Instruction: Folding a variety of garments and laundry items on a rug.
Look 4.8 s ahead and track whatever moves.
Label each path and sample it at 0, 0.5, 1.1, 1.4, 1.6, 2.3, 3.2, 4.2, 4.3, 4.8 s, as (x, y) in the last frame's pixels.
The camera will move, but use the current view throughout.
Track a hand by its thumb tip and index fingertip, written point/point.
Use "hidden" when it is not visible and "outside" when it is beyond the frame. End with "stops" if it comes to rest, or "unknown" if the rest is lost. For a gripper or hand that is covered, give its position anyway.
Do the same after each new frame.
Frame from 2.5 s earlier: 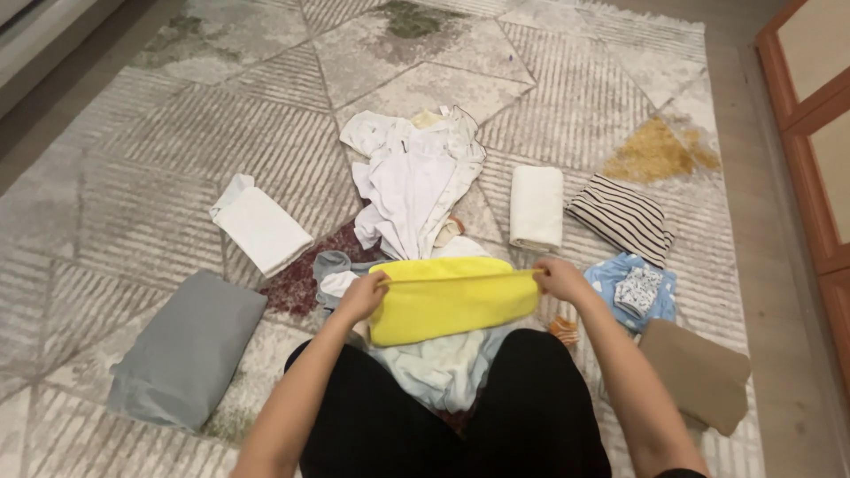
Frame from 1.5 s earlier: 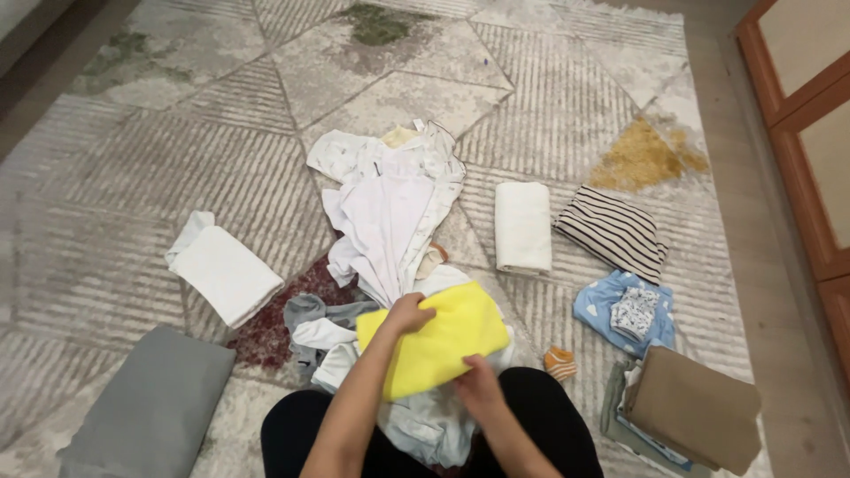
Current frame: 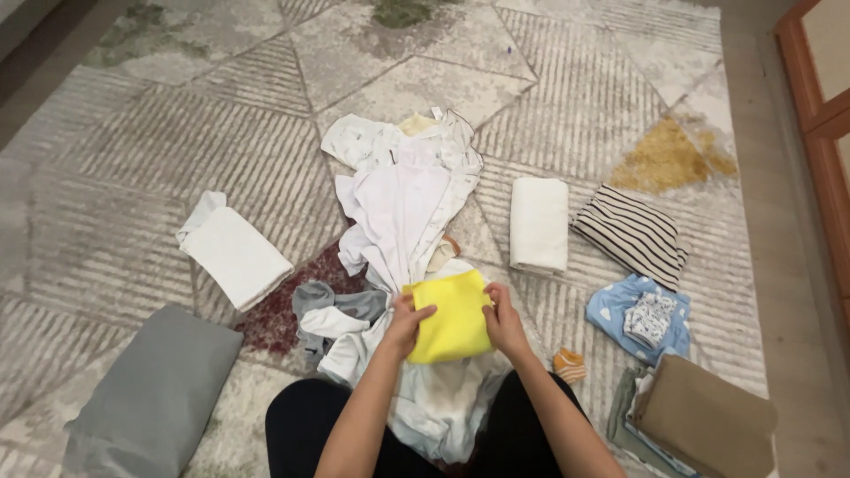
yellow cloth: (449, 317) (450, 310) (454, 313) (450, 312) (451, 315) (446, 317) (440, 303) (251, 253) (249, 252) (243, 247)
left hand: (433, 307)/(414, 295) (430, 295)/(412, 264) (410, 279)/(413, 277) (403, 277)/(402, 273) (419, 298)/(403, 289) (423, 304)/(408, 308) (454, 330)/(456, 301) (240, 283)/(200, 291) (244, 286)/(224, 280) (391, 269)/(387, 241)
right hand: (486, 306)/(488, 290) (491, 308)/(480, 279) (497, 315)/(485, 284) (493, 311)/(482, 279) (481, 315)/(479, 287) (473, 323)/(478, 293) (466, 299)/(473, 283) (417, 335)/(423, 292) stops

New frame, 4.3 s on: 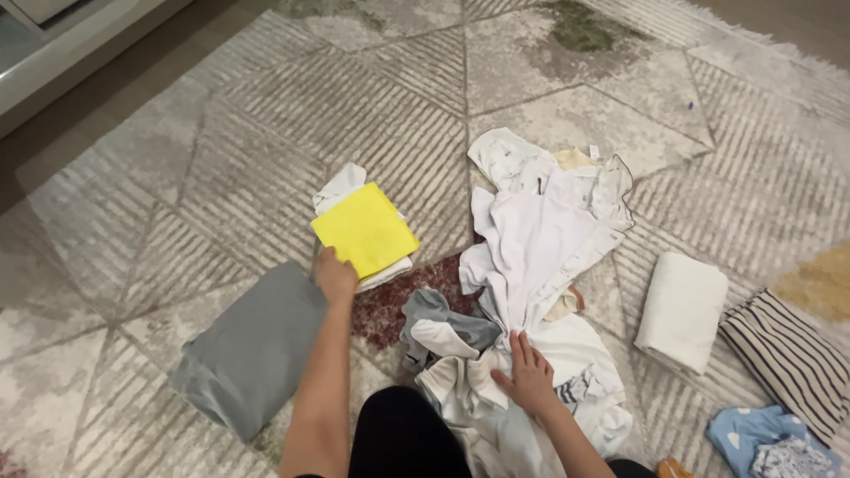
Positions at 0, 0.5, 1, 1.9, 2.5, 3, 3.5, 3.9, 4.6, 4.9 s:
pale lilac-white collared shirt: (530, 250) (530, 250) (540, 255) (576, 368) (626, 413) (602, 409) (613, 423) (615, 415) outside (631, 414)
left hand: (347, 260)/(330, 246) (492, 296)/(498, 267) (548, 332)/(548, 327) (532, 375)/(524, 356) outside/(596, 469) outside outside (604, 447)/(608, 441) (538, 367)/(553, 358) (638, 475)/(644, 433)
right hand: (493, 373)/(514, 333) (494, 372)/(515, 332) (514, 366)/(516, 347) (580, 423)/(575, 409) (631, 451)/(627, 421) (612, 443)/(610, 428) (643, 459)/(644, 454) (645, 459)/(640, 453) outside (614, 462)/(612, 438)

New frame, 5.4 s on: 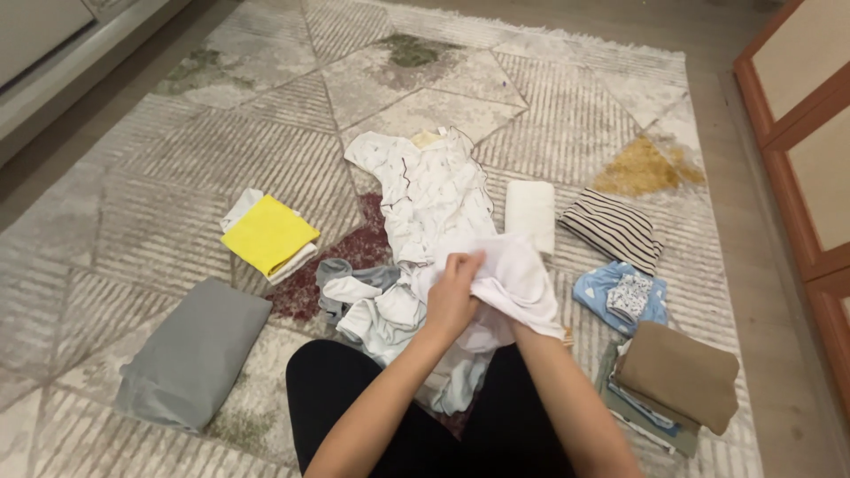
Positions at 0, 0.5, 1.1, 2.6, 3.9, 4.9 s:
pale lilac-white collared shirt: (502, 285) (478, 267) (483, 348) (461, 289) (466, 304) (495, 301)
left hand: (481, 291)/(482, 261) (499, 294)/(491, 267) (516, 315)/(526, 300) (429, 284)/(448, 272) (456, 269)/(456, 269) (480, 279)/(505, 282)
right hand: (497, 280)/(496, 269) (488, 274)/(475, 260) (469, 295)/(459, 282) (544, 228)/(532, 236) (497, 281)/(485, 258) (526, 305)/(516, 245)

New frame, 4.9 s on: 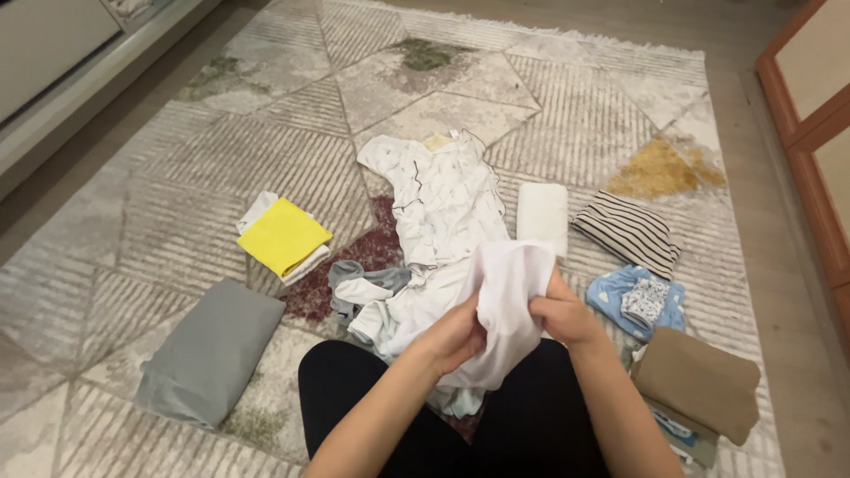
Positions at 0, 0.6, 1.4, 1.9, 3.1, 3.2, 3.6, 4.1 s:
pale lilac-white collared shirt: (502, 305) (478, 310) (478, 301) (480, 311) (463, 328) (468, 327) (480, 327) (506, 301)
left hand: (487, 283)/(513, 286) (482, 267)/(453, 244) (532, 325)/(531, 306) (462, 277)/(466, 270) (492, 273)/(496, 247) (491, 278)/(495, 249) (501, 276)/(492, 236) (453, 283)/(455, 289)
right hand: (534, 309)/(523, 250) (523, 288)/(529, 231) (512, 250)/(511, 244) (539, 279)/(551, 258) (498, 265)/(500, 247) (506, 267)/(513, 244) (502, 267)/(496, 271) (575, 222)/(552, 221)

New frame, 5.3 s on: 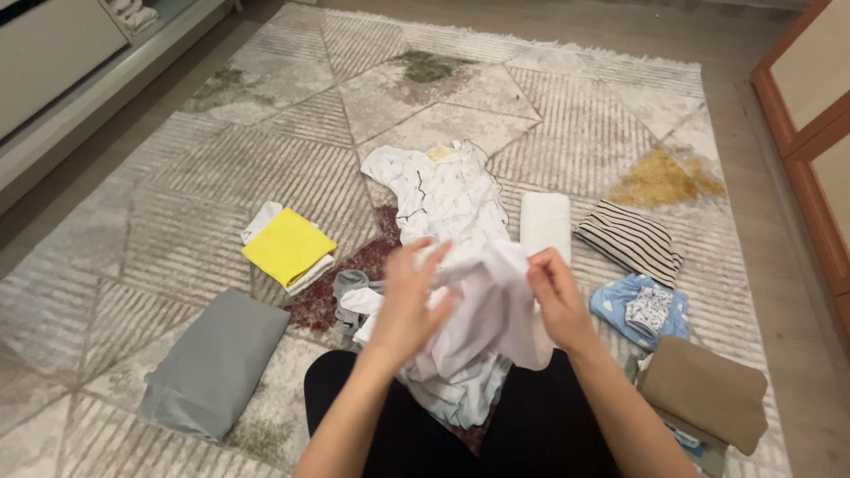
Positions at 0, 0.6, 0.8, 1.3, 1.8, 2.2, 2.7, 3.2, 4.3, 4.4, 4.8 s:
pale lilac-white collared shirt: (481, 305) (447, 313) (442, 311) (463, 294) (470, 261) (504, 175) (500, 256) (472, 285) (476, 282) (480, 284) (475, 294)
left hand: (439, 283)/(441, 245) (433, 251)/(458, 244) (426, 244)/(452, 236) (407, 245)/(429, 231) (459, 204)/(440, 197) (458, 90)/(411, 53) (435, 152)/(427, 147) (423, 151)/(434, 181) (431, 204)/(442, 219) (440, 192)/(449, 204) (480, 198)/(489, 206)
right hand: (536, 268)/(531, 272) (478, 321)/(487, 285) (488, 310)/(486, 285) (518, 299)/(521, 279) (579, 211)/(571, 195) (696, 52)/(715, 45) (634, 184)/(633, 183) (576, 163)/(568, 175) (527, 202)/(516, 212) (519, 191)/(513, 205) (498, 218)/(502, 199)

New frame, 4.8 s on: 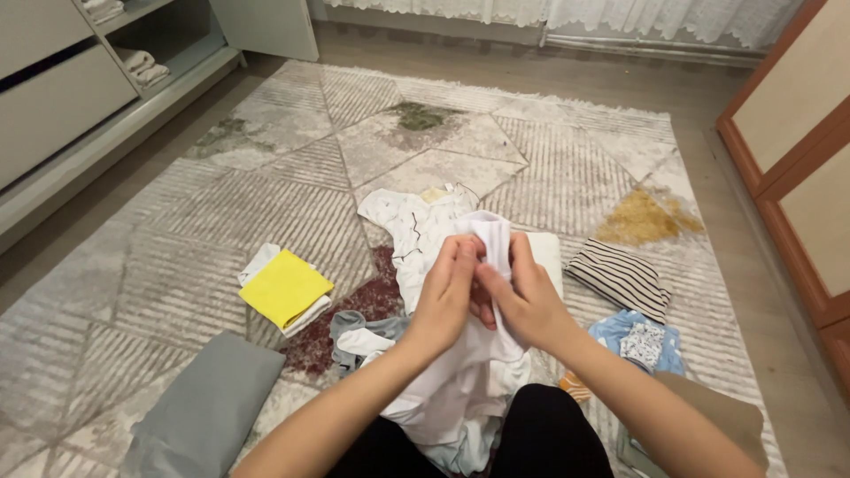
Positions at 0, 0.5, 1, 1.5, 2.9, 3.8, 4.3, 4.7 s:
pale lilac-white collared shirt: (467, 339) (477, 317) (472, 245) (478, 265) (440, 340) (445, 329) (446, 340) (469, 357)
left hand: (469, 250)/(477, 256) (494, 235)/(479, 221) (503, 127)/(474, 110) (505, 151)/(478, 133) (435, 380)/(436, 359) (436, 383)/(424, 361) (431, 389)/(433, 371) (431, 299)/(429, 287)
right hand: (486, 267)/(489, 249) (523, 262)/(517, 220) (580, 174)/(561, 160) (568, 172)/(558, 157) (486, 379)/(475, 371) (483, 369)/(482, 347) (493, 389)/(485, 358) (503, 316)/(506, 293)

